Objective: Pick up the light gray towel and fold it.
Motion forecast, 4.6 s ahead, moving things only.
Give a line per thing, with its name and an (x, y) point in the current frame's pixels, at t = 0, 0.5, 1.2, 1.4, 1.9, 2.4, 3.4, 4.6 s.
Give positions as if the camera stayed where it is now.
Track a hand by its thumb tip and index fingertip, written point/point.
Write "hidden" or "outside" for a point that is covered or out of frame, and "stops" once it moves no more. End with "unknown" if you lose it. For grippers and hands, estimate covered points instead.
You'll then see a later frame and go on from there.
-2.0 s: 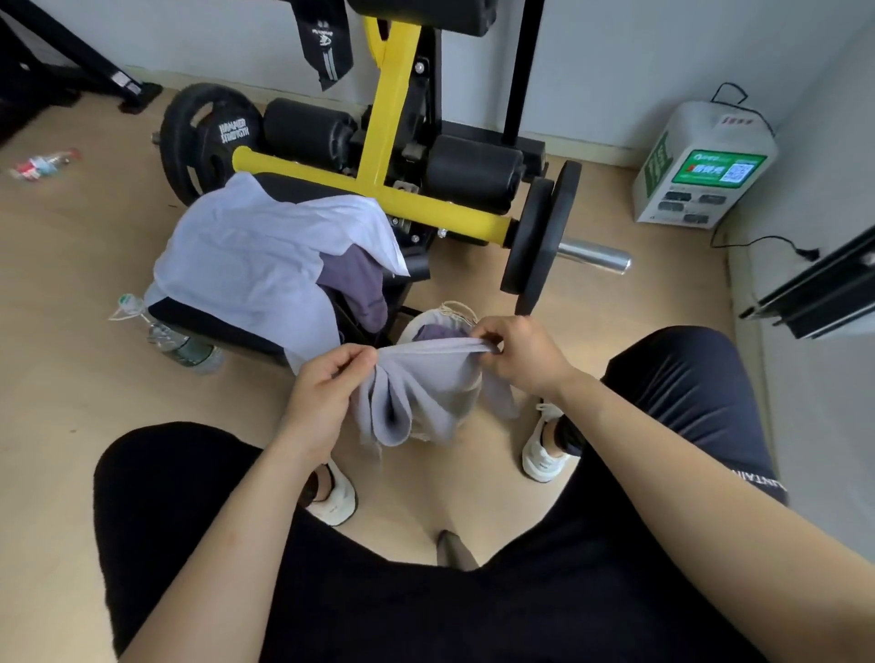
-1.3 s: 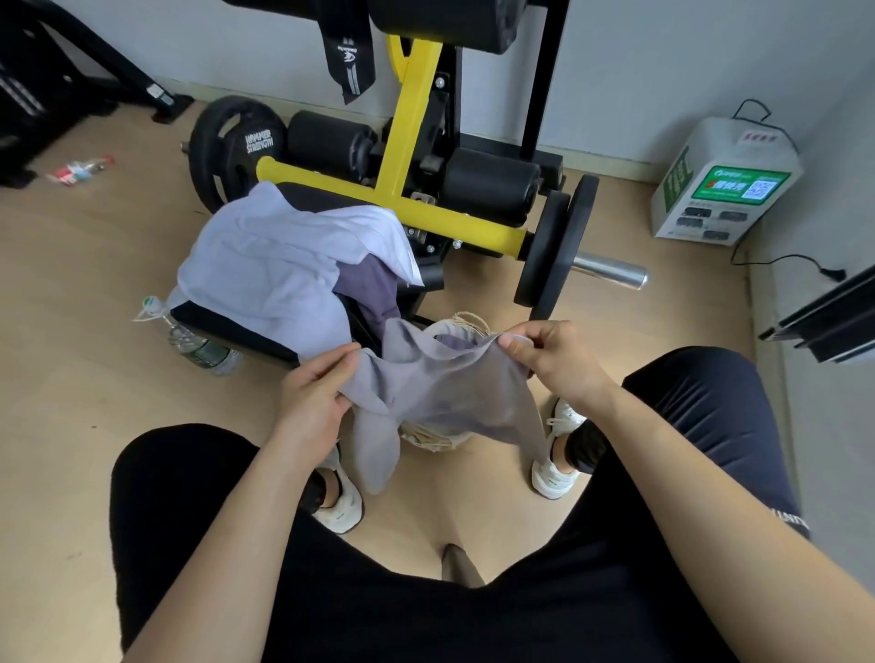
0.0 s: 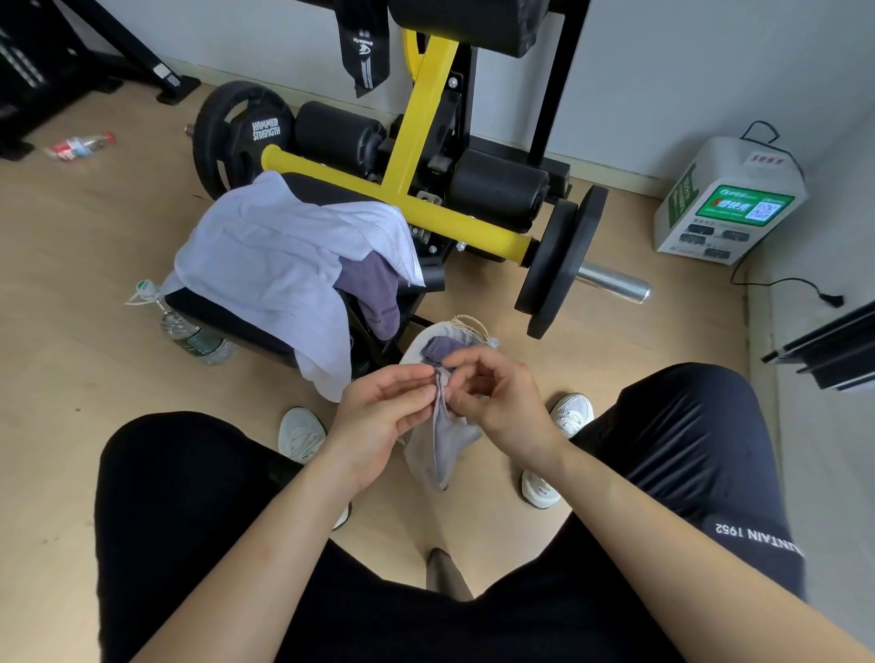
light gray towel: (443, 436) (447, 444) (430, 426) (407, 416) (387, 406) (415, 383) (441, 385) (452, 393)
left hand: (429, 393)/(435, 372) (450, 409)/(441, 386) (390, 360)/(401, 360) (342, 340)/(355, 339) (305, 339)/(315, 331) (304, 349)/(315, 349) (356, 354)/(361, 354) (406, 368)/(409, 362)
right hand: (444, 394)/(442, 369) (438, 393)/(444, 387) (449, 414)/(454, 404) (455, 426)/(458, 420) (486, 442)/(484, 436) (527, 345)/(523, 323) (518, 338)/(521, 349) (486, 351)/(487, 359)

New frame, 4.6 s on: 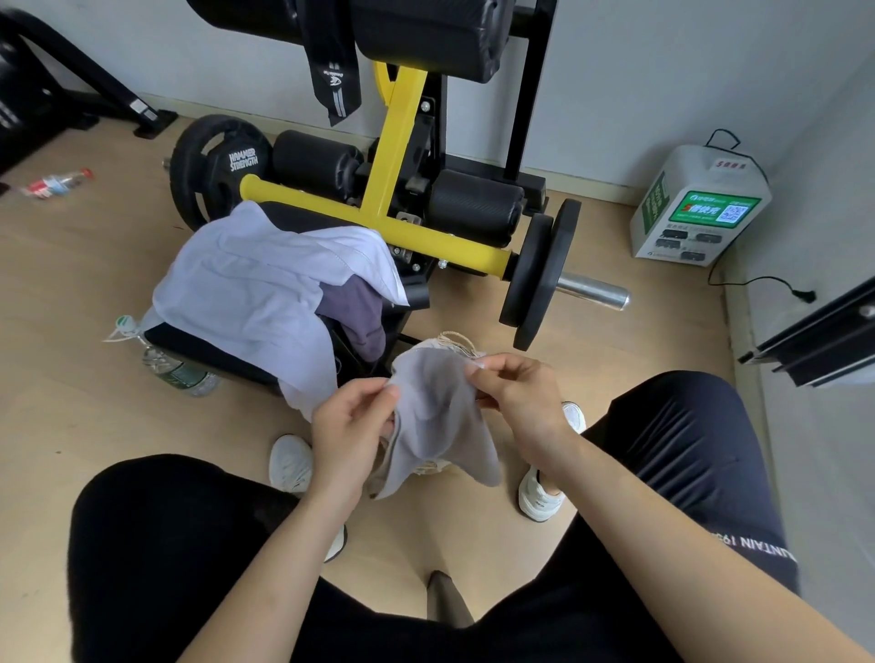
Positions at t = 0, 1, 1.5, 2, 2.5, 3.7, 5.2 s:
light gray towel: (437, 414) (421, 429) (402, 429) (425, 424) (439, 440) (401, 389) (409, 400)
left hand: (390, 391)/(393, 385) (397, 410)/(397, 404) (367, 403)/(366, 396) (396, 426)/(399, 383) (439, 404)/(433, 400) (296, 364)/(299, 366) (401, 392)/(393, 381)
right hand: (469, 369)/(471, 377) (463, 414)/(441, 391) (444, 410)/(447, 403) (444, 397)/(441, 387) (449, 424)/(445, 410) (498, 349)/(507, 358) (447, 396)/(441, 366)

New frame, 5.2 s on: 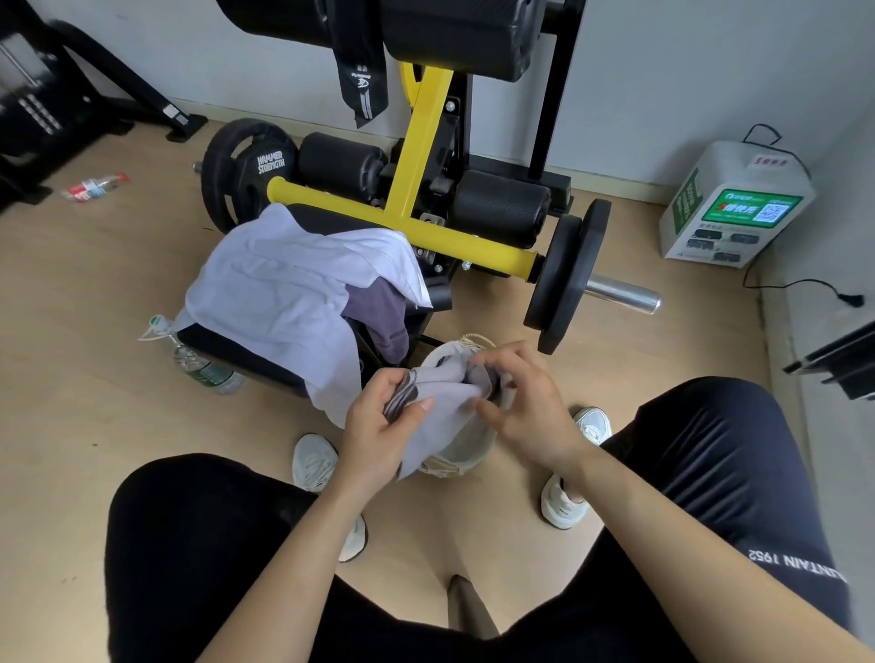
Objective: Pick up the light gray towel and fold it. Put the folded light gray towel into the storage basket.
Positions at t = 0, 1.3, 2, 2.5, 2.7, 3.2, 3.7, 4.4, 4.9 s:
light gray towel: (436, 406) (425, 438) (460, 427) (464, 398) (472, 389) (457, 399) (460, 424) (460, 405) (457, 403)
left hand: (428, 397)/(420, 386) (397, 384)/(396, 388) (453, 429)/(463, 394) (449, 469)/(433, 389) (430, 422)/(423, 386) (407, 376)/(415, 412) (448, 445)/(429, 420) (441, 398)/(424, 383) (443, 396)/(432, 377)
right hand: (474, 402)/(468, 371) (473, 425)/(444, 395) (465, 377)/(465, 396) (495, 367)/(500, 362) (510, 357)/(510, 357) (499, 367)/(496, 364) (495, 394)/(493, 383) (483, 411)/(484, 393) (479, 411)/(483, 398)

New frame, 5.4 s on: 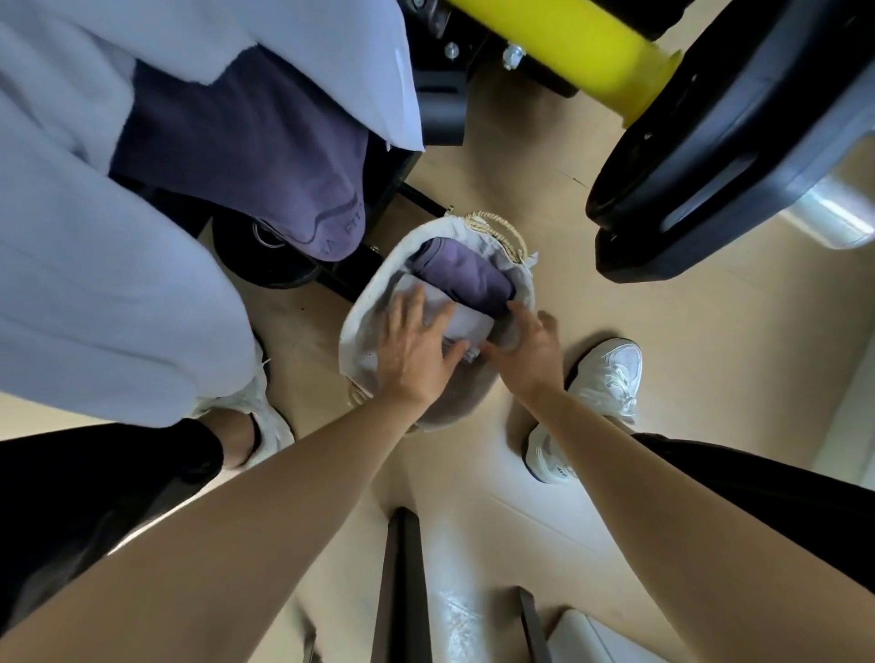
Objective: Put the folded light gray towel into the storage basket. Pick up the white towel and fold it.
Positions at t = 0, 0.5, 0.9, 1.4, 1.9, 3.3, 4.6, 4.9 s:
white towel: (96, 267) (96, 267) (96, 267) (96, 267) outside outside outside (458, 593)
left hand: (466, 341)/(448, 303) (460, 351)/(452, 308) (454, 348)/(451, 302) (296, 303)/(307, 291) outside outside outside outside/(348, 633)
right hand: (481, 348)/(510, 305) (495, 358)/(503, 312) (494, 354)/(514, 306) (419, 235)/(416, 233) (220, 23)/outside (832, 542)/outside outside (651, 658)/outside

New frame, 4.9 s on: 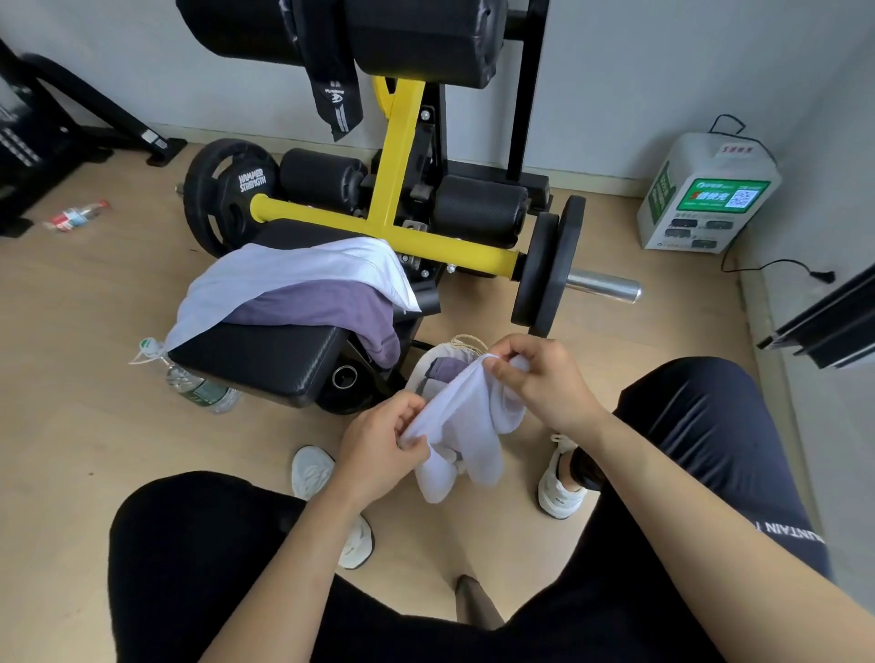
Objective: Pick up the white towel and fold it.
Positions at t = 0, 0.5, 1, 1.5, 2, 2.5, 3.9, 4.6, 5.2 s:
white towel: (462, 417) (445, 431) (455, 436) (464, 435) (481, 386) (472, 382) (451, 443) (436, 446) (404, 449)
left hand: (423, 443)/(426, 422) (424, 406)/(439, 409) (431, 423)/(419, 409) (430, 408)/(431, 407) (401, 416)/(411, 411) (387, 383)/(394, 395) (437, 400)/(444, 389) (413, 406)/(422, 403) (353, 390)/(363, 386)
right hand: (488, 359)/(488, 368) (441, 420)/(428, 362) (445, 403)/(455, 407) (461, 385)/(467, 397) (540, 313)/(539, 330) (533, 346)/(537, 322) (454, 396)/(444, 395) (439, 411)/(429, 397) (443, 448)/(444, 448)

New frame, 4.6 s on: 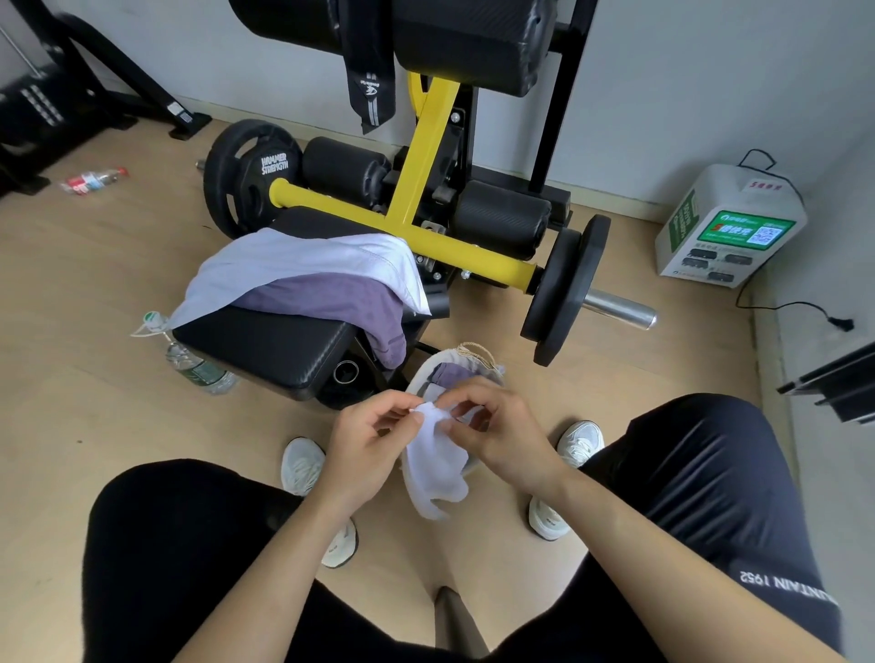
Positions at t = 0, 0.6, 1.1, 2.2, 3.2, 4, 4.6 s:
white towel: (435, 455) (402, 455) (390, 430) (437, 413) (438, 388) (444, 422) (439, 427)
left hand: (421, 415)/(430, 412) (361, 392)/(371, 389) (297, 372)/(304, 365) (322, 390)/(328, 387) (334, 382)/(340, 379) (430, 409)/(435, 404) (422, 413)/(422, 403)
right hand: (445, 422)/(437, 407) (445, 460)/(446, 460) (500, 427)/(499, 419) (534, 374)/(552, 378) (549, 350)/(555, 363) (457, 402)/(452, 407) (489, 402)/(470, 374)

